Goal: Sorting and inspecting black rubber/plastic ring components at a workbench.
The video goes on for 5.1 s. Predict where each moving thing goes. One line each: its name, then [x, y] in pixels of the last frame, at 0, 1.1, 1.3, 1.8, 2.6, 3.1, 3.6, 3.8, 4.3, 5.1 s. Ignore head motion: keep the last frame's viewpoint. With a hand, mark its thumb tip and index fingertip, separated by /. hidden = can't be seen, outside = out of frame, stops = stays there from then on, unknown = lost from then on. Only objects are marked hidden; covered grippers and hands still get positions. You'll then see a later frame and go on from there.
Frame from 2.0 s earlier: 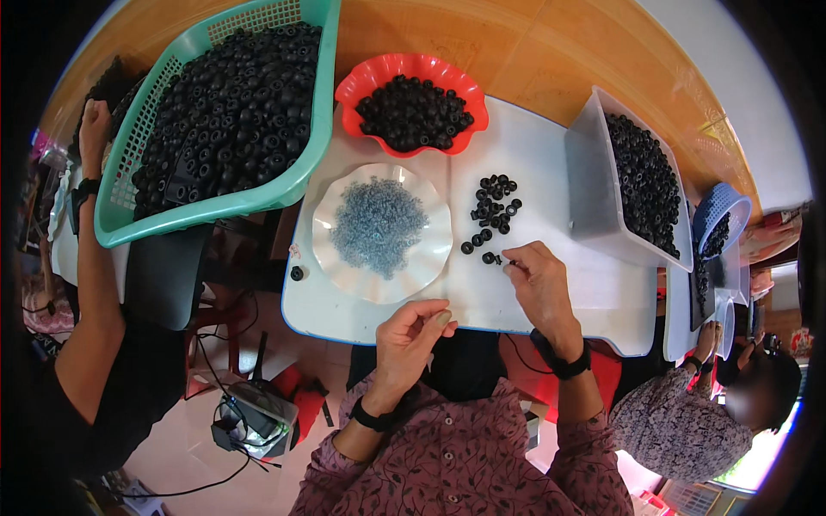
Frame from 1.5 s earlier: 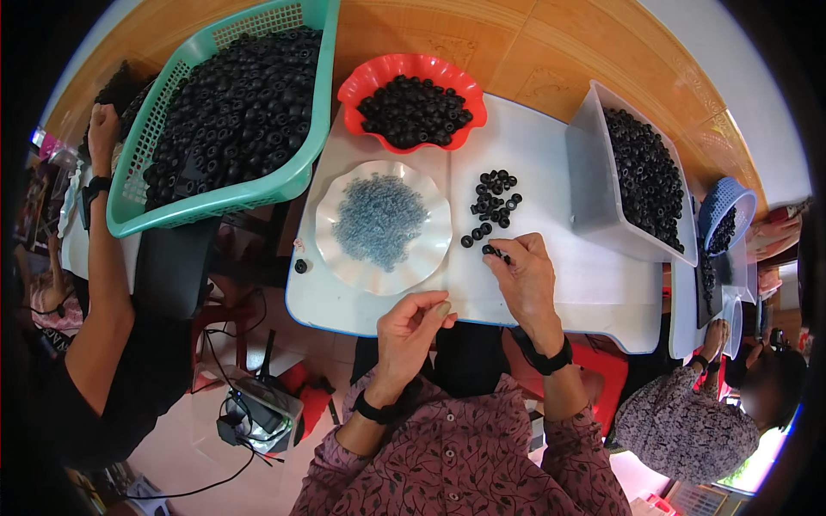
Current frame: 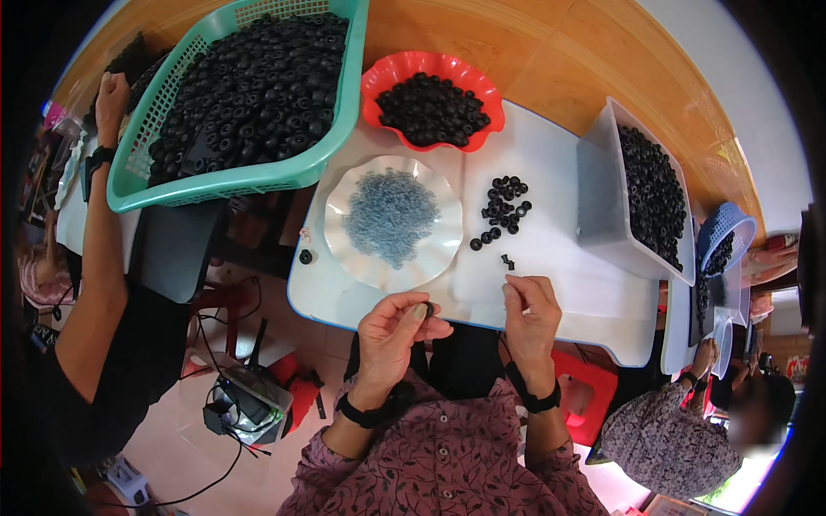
black plastic ring: [429, 310] [412, 317] [411, 316] [412, 315] [412, 311] [410, 308] [409, 310] [409, 311] [415, 313] [462, 330]
tiny translucent blue insert: hidden hidden hidden hidden hidden hidden hidden hidden [431, 285] [467, 323]
left hand: [418, 308]/[428, 297] [403, 316]/[412, 305] [402, 316]/[412, 303] [403, 315]/[413, 302] [403, 312]/[410, 299] [404, 313]/[411, 297] [404, 315]/[409, 297] [404, 319]/[407, 297] [407, 320]/[414, 296] [451, 333]/[458, 311]
right hand: [508, 288]/[507, 279] [464, 273]/[446, 252] [456, 278]/[431, 253] [472, 269]/[454, 247] [463, 277]/[444, 257] [452, 282]/[436, 262] [442, 286]/[434, 275] [443, 284]/[438, 277] [444, 292]/[441, 282] [479, 329]/[479, 321]

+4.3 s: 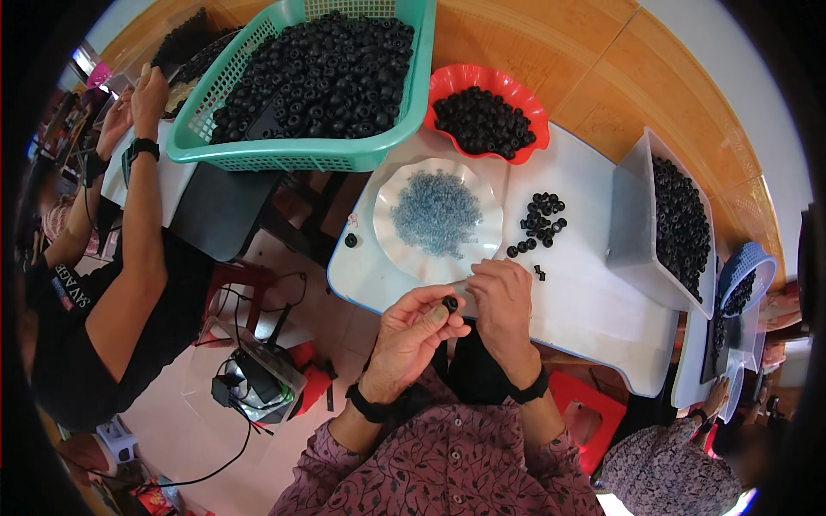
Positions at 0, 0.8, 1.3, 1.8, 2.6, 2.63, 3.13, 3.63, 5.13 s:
black plastic ring: [449, 304] [491, 324] [510, 339] [518, 356] [488, 328] [487, 328] [480, 314] [510, 321] [528, 334]
small black plastic peg: [542, 276] [542, 276] [542, 276] [542, 276] [540, 277] [541, 277] [541, 282] [544, 317] [551, 335]
tiny translucent blue insert: [466, 283] [497, 320] [514, 335] hidden hidden hidden hidden hidden [534, 341]
left hand: [440, 311]/[450, 290] [480, 329]/[490, 308] [497, 342]/[509, 320] [513, 356]/[524, 342] [484, 324]/[497, 316] [483, 323]/[495, 315] [472, 310]/[485, 303] [501, 318]/[517, 308] [519, 330]/[534, 321]
right hand: [477, 292]/[476, 281] [508, 327]/[509, 319] [527, 347]/[525, 335] [527, 355]/[532, 348] [539, 283]/[542, 274] [540, 284]/[543, 274] [544, 289]/[546, 278] [544, 321]/[543, 307] [549, 338]/[550, 322]

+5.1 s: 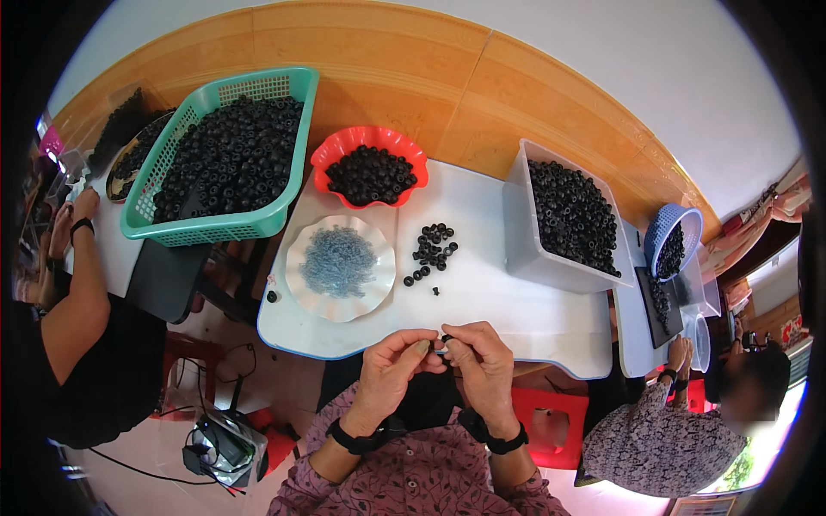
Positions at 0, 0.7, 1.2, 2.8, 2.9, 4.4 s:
black plastic ring: [432, 346] [433, 349] hidden hidden hidden [390, 328]
small black plastic peg: [447, 339] [443, 341] hidden [441, 312] stops
left hand: [423, 344]/[435, 333] [425, 347]/[437, 338] [390, 326]/[398, 320] [387, 320]/[394, 314] [389, 322]/[396, 315] [383, 327]/[392, 318]
right hand: [451, 344]/[447, 329] [445, 344]/[447, 338] [435, 316]/[447, 318] [247, 505]/[224, 482] [242, 507]/[219, 484] [420, 404]/[421, 398]

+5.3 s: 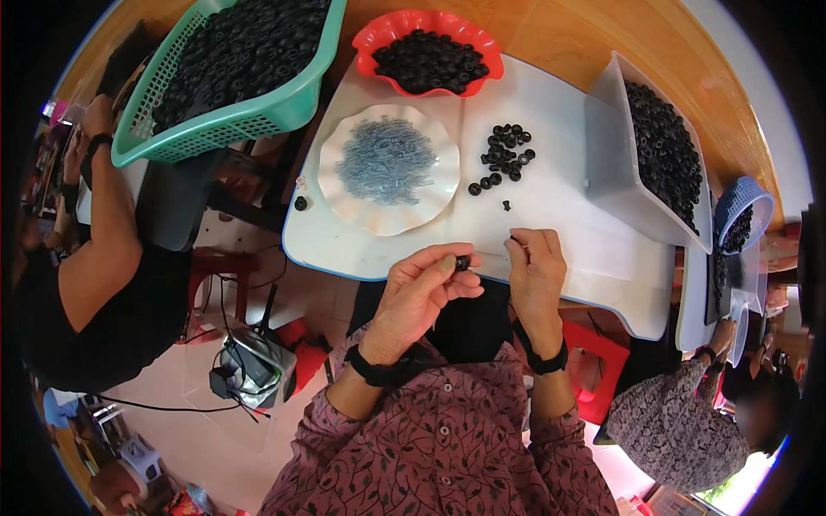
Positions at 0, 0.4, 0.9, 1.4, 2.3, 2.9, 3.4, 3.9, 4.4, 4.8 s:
black plastic ring: [462, 263] [467, 269] [471, 274] [473, 275] [478, 279] [476, 283] [471, 280] [465, 282] [460, 273] [459, 274]
small black plastic peg: [512, 239] [498, 266] [492, 280] [487, 280] [486, 278] [484, 283] [477, 284] [479, 283] [482, 282] [475, 288]
left hand: [448, 258]/[469, 246] [452, 267]/[472, 252] [458, 276]/[473, 258] [460, 277]/[476, 256] [465, 280]/[479, 263] [464, 281]/[477, 265] [462, 279]/[471, 262] [473, 293]/[474, 266] [454, 275]/[468, 259] [451, 282]/[463, 256]
right hand: [515, 243]/[518, 231] [504, 269]/[503, 249] [497, 284]/[498, 268] [490, 287]/[493, 272] [486, 288]/[493, 272] [486, 290]/[495, 276] [476, 290]/[487, 278] [474, 294]/[479, 282] [492, 285]/[497, 263] [431, 284]/[466, 244]

